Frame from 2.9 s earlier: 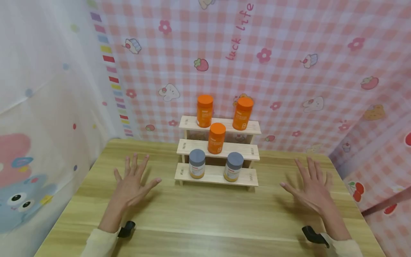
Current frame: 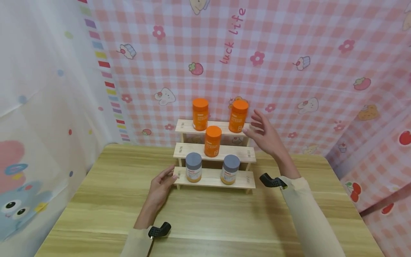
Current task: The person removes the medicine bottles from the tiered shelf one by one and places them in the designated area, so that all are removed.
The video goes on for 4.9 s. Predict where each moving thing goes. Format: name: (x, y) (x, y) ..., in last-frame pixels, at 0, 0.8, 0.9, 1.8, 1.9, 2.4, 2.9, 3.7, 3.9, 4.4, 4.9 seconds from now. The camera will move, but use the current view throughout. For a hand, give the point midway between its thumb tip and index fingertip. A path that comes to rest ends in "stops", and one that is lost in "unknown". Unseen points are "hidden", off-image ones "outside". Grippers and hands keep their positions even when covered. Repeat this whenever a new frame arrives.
orange medicine bottle: (238, 116) (238, 116) (238, 116) (242, 117) (243, 118) (252, 121) (261, 123) (271, 134) (273, 138) (274, 144) (278, 154)
right hand: (246, 120) (237, 112) (236, 112) (239, 114) (240, 114) (248, 118) (256, 121) (266, 132) (268, 135) (271, 141) (274, 152)

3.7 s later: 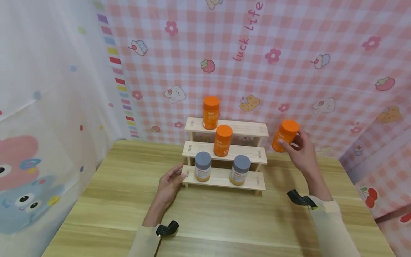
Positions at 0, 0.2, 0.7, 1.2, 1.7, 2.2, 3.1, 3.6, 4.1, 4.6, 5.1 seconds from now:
orange medicine bottle: (285, 136) (287, 139) (287, 146) (291, 156) (287, 163) stops
right hand: (279, 132) (280, 135) (283, 142) (285, 153) (283, 159) (283, 160) (286, 137) (264, 130) (248, 122) (237, 117) (229, 112)

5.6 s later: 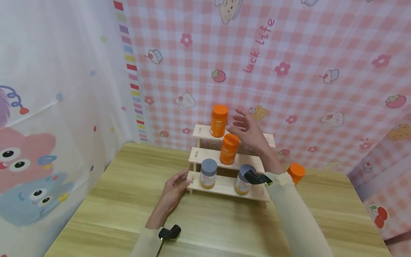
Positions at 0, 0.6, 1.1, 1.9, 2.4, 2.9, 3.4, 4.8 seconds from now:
orange medicine bottle: (219, 121) (219, 121) (220, 121) (238, 116) (250, 119) (261, 128) (274, 134) (304, 149)
right hand: (229, 118) (219, 116) (219, 115) (236, 111) (247, 115) (258, 124) (271, 129) (300, 144)

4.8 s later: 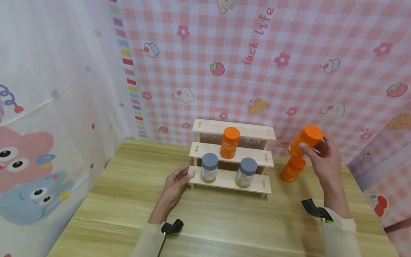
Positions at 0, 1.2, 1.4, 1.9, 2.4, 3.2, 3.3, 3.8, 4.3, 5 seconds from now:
orange medicine bottle: (305, 141) (326, 155) (325, 158) (318, 167) (315, 171) stops
right hand: (301, 137) (321, 149) (319, 152) (314, 161) (312, 164) (314, 160) (315, 157) (310, 150) (285, 144) (257, 144)

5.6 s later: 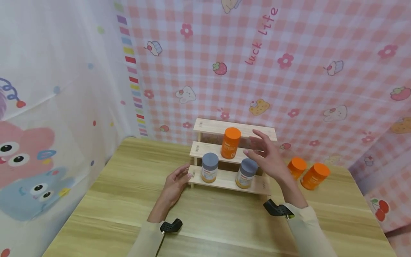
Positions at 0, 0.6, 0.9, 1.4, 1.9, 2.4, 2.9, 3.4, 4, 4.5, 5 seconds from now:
orange medicine bottle: (231, 143) (231, 143) (231, 144) (231, 145) (240, 139) (253, 139) (267, 144) (279, 150) (294, 160) (299, 168) (302, 176)
right hand: (245, 139) (233, 137) (227, 137) (228, 139) (237, 133) (249, 133) (263, 137) (275, 144) (289, 154) (294, 162) (295, 171)

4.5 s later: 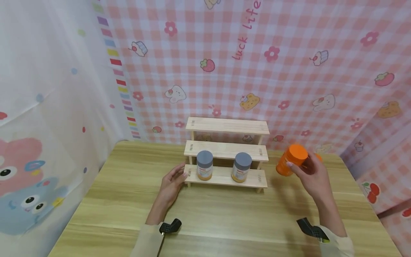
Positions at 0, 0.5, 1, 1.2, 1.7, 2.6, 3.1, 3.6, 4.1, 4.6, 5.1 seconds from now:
orange medicine bottle: (292, 160) (294, 168) (292, 178) stops
right hand: (286, 154) (288, 163) (288, 171) (288, 172) (288, 172) (290, 159) (276, 157) (263, 159) (251, 163) (241, 162) (237, 161)

